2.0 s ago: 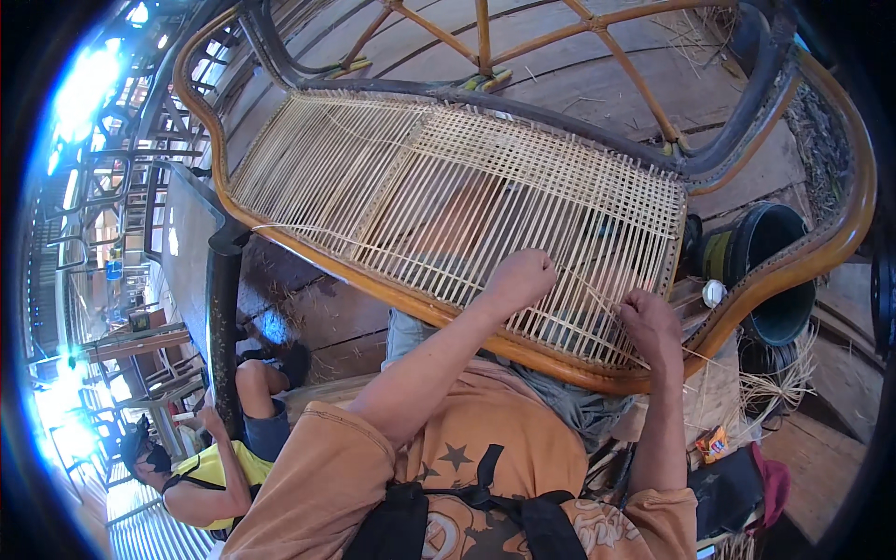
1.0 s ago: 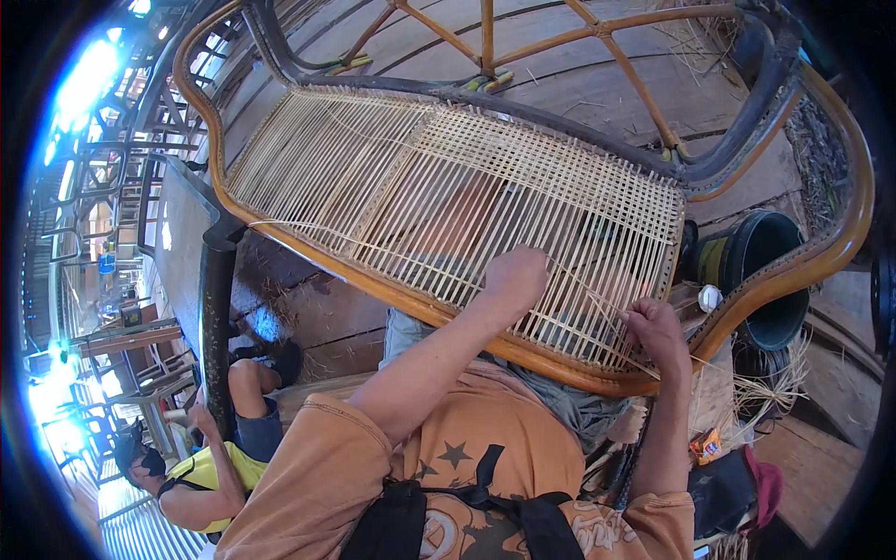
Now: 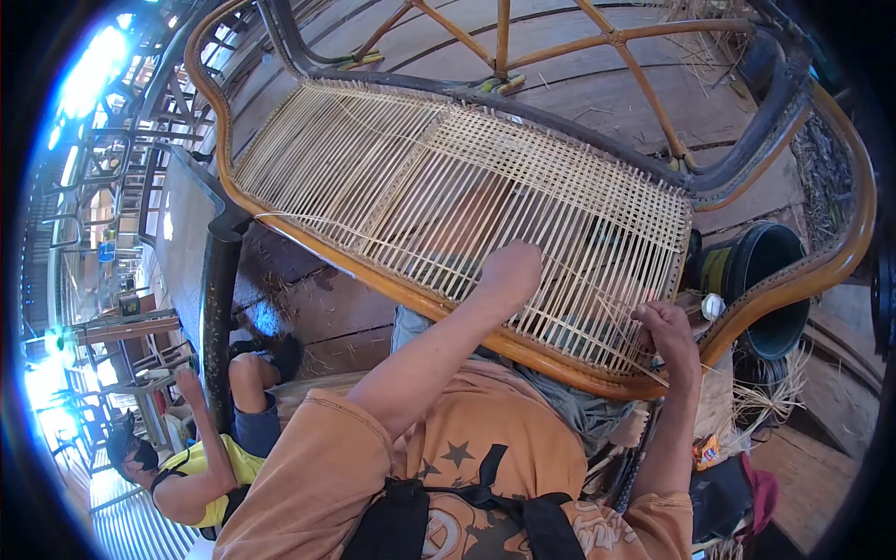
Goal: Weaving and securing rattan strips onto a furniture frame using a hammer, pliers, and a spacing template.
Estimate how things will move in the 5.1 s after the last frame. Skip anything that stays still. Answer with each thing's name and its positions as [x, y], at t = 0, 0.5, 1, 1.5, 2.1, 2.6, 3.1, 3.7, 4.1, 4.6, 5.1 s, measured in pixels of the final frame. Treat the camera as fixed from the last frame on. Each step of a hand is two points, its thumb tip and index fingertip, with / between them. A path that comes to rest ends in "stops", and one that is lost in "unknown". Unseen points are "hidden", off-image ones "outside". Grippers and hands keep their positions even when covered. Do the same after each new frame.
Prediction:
thin pale rattan strip: [589, 286] [581, 280] [576, 278] [573, 276] [576, 280] [576, 280] [571, 277] [567, 276] [566, 275] [563, 274] [559, 275]
left hand: [537, 263]/[528, 266] [531, 253]/[526, 256] [524, 252]/[522, 257] [517, 247]/[513, 253] [523, 251]/[517, 252] [520, 255]/[515, 258] [512, 252]/[506, 255] [504, 249]/[500, 250] [505, 245]/[502, 252] [499, 237]/[497, 245] [491, 239]/[490, 241]
right hand: [637, 309]/[635, 320] [625, 305]/[629, 307] [626, 304]/[624, 311] [624, 302]/[620, 311] [633, 309]/[626, 310] [635, 311]/[626, 313] [626, 306]/[622, 312] stops

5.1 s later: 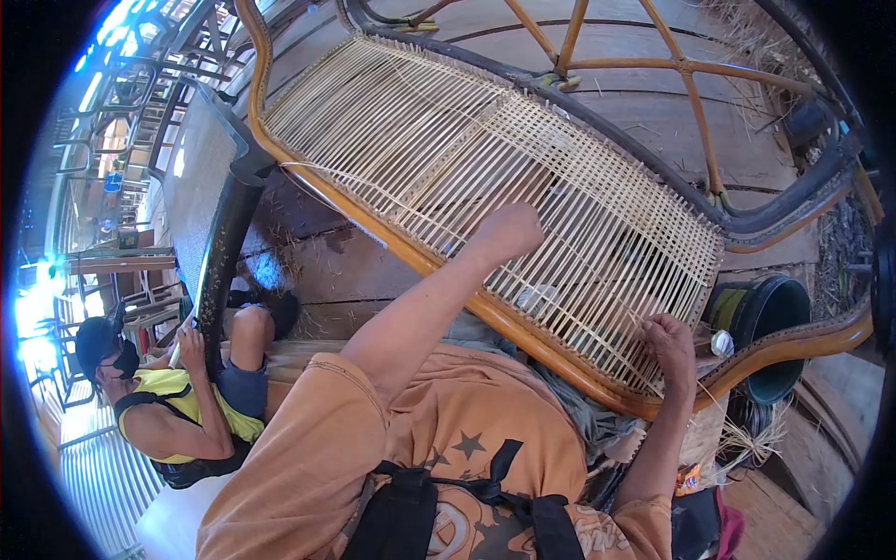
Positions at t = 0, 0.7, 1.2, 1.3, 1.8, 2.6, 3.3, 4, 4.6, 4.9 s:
thin pale rattan strip: [592, 283] [590, 280] [588, 279] [588, 280] [582, 267] [550, 237] [546, 238] stops
left hand: [532, 233]/[529, 235] [526, 226]/[522, 230] [521, 219]/[519, 225] [522, 219]/[520, 225] [522, 220]/[524, 221] [446, 157]/[442, 157] [522, 214]/[519, 211] [513, 219]/[509, 226] [509, 219]/[502, 220] [511, 221]/[503, 221]
right hand: [648, 321]/[643, 327] [647, 318]/[642, 326] [645, 318]/[640, 325] [645, 319]/[640, 323] [634, 305]/[636, 313] [629, 307]/[637, 307] [581, 234]/[576, 235] [571, 254]/[566, 263] stops

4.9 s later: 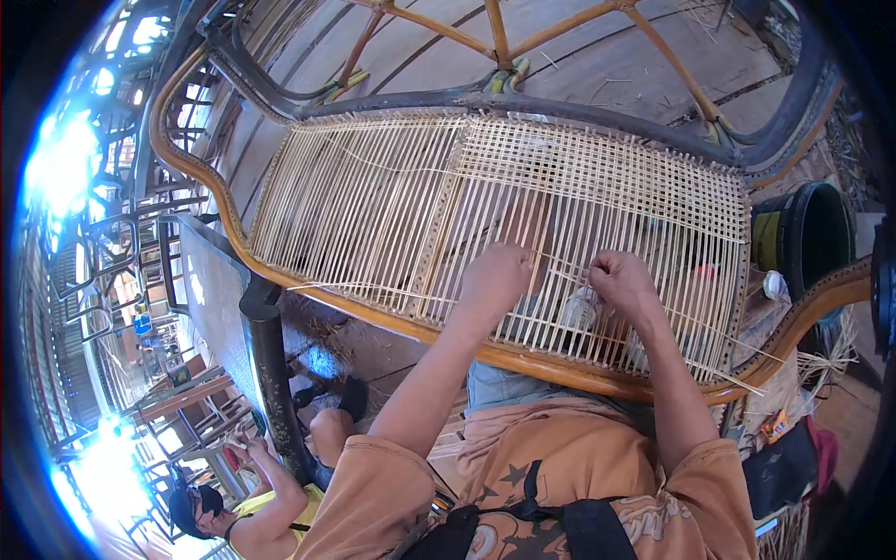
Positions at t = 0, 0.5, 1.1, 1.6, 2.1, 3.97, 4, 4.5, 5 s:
thin pale rattan strip: [563, 263] [556, 260] [538, 253] [543, 259] [534, 256] [519, 252] stops
left hand: [526, 261]/[519, 262] [518, 256]/[513, 260] [509, 256]/[503, 258] [508, 257]/[500, 262] [498, 255]/[492, 261] [471, 246]/[470, 255] [471, 245]/[470, 255] [459, 246]/[460, 253] [457, 244]/[451, 248]
right hand: [592, 272]/[593, 281] [583, 269]/[585, 275] [565, 261]/[570, 266] [574, 270]/[574, 277] [566, 265]/[568, 274] stops

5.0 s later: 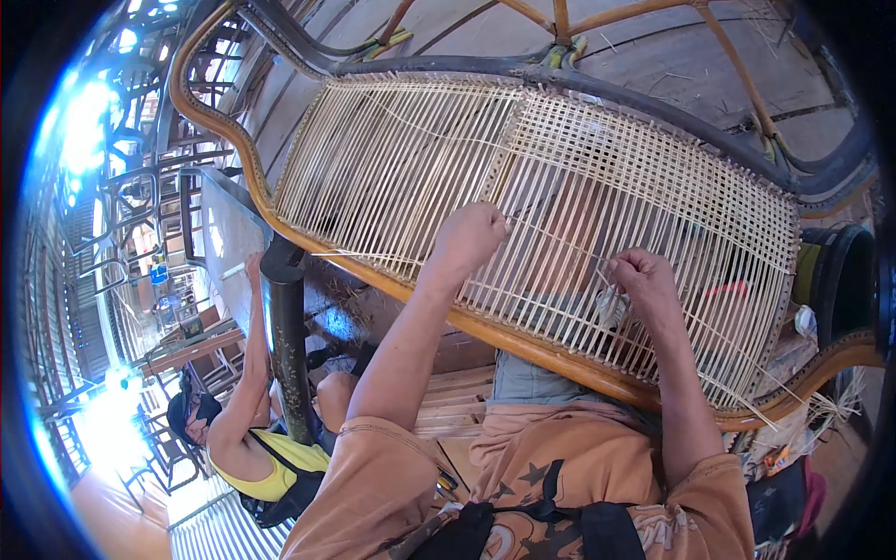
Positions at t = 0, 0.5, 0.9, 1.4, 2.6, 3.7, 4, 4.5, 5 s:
thin pale rattan strip: [564, 242] [556, 241] [556, 240] [554, 237] [542, 231] [530, 225] [531, 226] [530, 226] [539, 222]
left hand: [500, 225]/[492, 228] [493, 222]/[487, 224] [486, 222]/[484, 225] [488, 222]/[483, 226] [487, 227]/[479, 225] [472, 210]/[469, 211] [466, 206]/[461, 215] [473, 208]/[475, 199] [480, 204]/[475, 203]
right hand: [615, 260]/[610, 272] [606, 260]/[604, 270] [612, 264]/[606, 273] [608, 262]/[602, 269] [599, 259]/[602, 263] [594, 253]/[598, 259] stops

